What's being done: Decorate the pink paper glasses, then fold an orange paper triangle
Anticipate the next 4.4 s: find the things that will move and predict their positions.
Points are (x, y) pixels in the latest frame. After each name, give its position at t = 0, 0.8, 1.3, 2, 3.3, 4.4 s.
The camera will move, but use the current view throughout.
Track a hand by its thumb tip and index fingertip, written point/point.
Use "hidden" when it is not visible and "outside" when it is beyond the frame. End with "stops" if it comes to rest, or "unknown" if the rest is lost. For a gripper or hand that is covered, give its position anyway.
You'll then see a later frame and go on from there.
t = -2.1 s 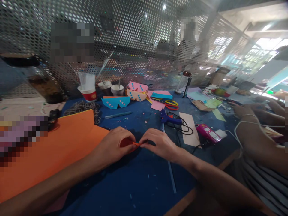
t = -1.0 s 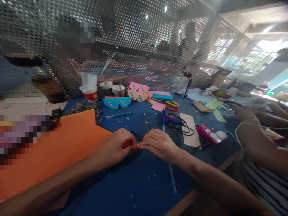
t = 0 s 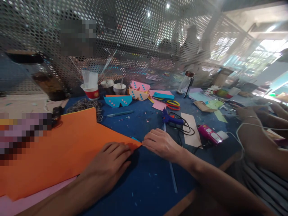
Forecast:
left hand: (130, 159)/(133, 153) (135, 158)/(139, 148) (137, 155)/(141, 147) (135, 159)/(137, 151) (131, 162)/(134, 151) (85, 139)/(88, 129)

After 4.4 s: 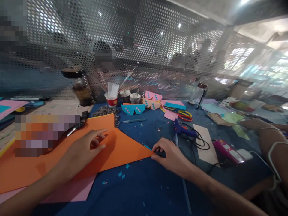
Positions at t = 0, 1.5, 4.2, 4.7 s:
folded orange paper sheet: (98, 158) (79, 144) (117, 171) (117, 171)
left hand: (104, 141)/(107, 132) (104, 149)/(107, 146) (131, 143)/(121, 151) (127, 135)/(121, 143)
right hand: (154, 155)/(153, 153) (156, 141)/(154, 131) (143, 133)/(146, 137) (136, 157)/(136, 156)

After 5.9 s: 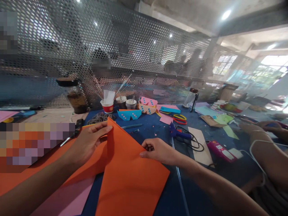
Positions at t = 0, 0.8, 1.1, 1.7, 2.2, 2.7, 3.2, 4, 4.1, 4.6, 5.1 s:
folded orange paper sheet: (128, 180) (133, 175) (133, 176) (134, 179) stops
left hand: (115, 127)/(113, 126) (110, 123)/(111, 124) (111, 124)/(112, 126) (118, 130)/(117, 133) (120, 135)/(119, 134) (121, 136)/(121, 136) (121, 136)/(119, 137) (121, 136)/(122, 134) stops
right hand: (138, 157)/(142, 154) (142, 152)/(143, 153) (141, 153)/(142, 153) (120, 142)/(125, 137) (122, 140)/(123, 135) (121, 139)/(125, 139) stops

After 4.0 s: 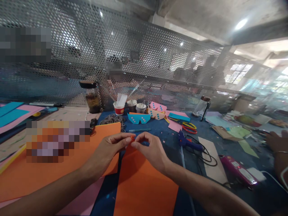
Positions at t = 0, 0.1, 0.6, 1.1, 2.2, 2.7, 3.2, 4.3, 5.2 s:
folded orange paper sheet: (144, 186) (144, 186) (144, 186) (144, 186) (144, 186) (144, 186) (141, 183) (137, 179) (138, 179)
left hand: (133, 139)/(133, 137) (133, 139)/(133, 137) (133, 139)/(133, 136) (133, 139)/(133, 138) (131, 136)/(130, 137) (130, 135)/(129, 135) (126, 129)/(125, 127) (120, 121)/(116, 120) (120, 121)/(117, 120)
right hand: (131, 143)/(135, 145) (131, 143)/(135, 145) (132, 143)/(135, 144) (131, 143)/(135, 145) (130, 143)/(135, 143) (132, 142)/(135, 144) (130, 145)/(135, 146) (135, 142)/(137, 143) (137, 142)/(140, 143)

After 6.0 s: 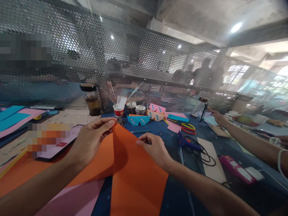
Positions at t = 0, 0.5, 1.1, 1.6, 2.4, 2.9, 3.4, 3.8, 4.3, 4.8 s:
folded orange paper sheet: (136, 179) (134, 177) (128, 175) (128, 176) (129, 175) (131, 176) (135, 177) (135, 178) (136, 180) (137, 180)
left hand: (118, 122)/(114, 120) (116, 120)/(112, 119) (111, 118)/(107, 116) (111, 118)/(107, 117) (113, 119)/(110, 119) (115, 122)/(112, 121) (121, 125)/(119, 121) (126, 129)/(121, 119) (128, 132)/(125, 130) (130, 135)/(126, 137)
right hand: (137, 142)/(137, 143) (137, 142)/(137, 145) (135, 145)/(138, 146) (136, 145)/(138, 148) (137, 146)/(139, 148) (139, 149)/(140, 151) (133, 131)/(132, 129) (124, 129)/(123, 129) (126, 129)/(126, 130) (128, 128)/(128, 130)

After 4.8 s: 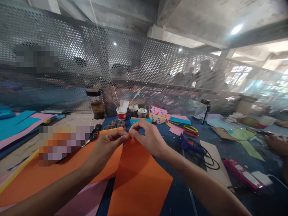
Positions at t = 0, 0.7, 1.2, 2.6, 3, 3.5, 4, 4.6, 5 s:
folded orange paper sheet: (139, 182) (141, 183) (141, 183) (143, 184) (144, 185) (142, 183) (143, 184) (142, 184) (137, 187)
left hand: (132, 138)/(129, 140) (134, 141)/(130, 140) (134, 142)/(130, 141) (135, 143)/(131, 145) (135, 144)/(133, 144) (135, 142)/(135, 141) (135, 142)/(133, 146) (135, 143)/(131, 147) (130, 141)/(129, 147)
right hand: (130, 130)/(131, 133) (132, 129)/(132, 131) (133, 127)/(133, 130) (136, 124)/(136, 127) (137, 122)/(138, 125) (138, 121)/(139, 124) (138, 122)/(138, 125) (140, 121)/(140, 123) (130, 138)/(127, 138)

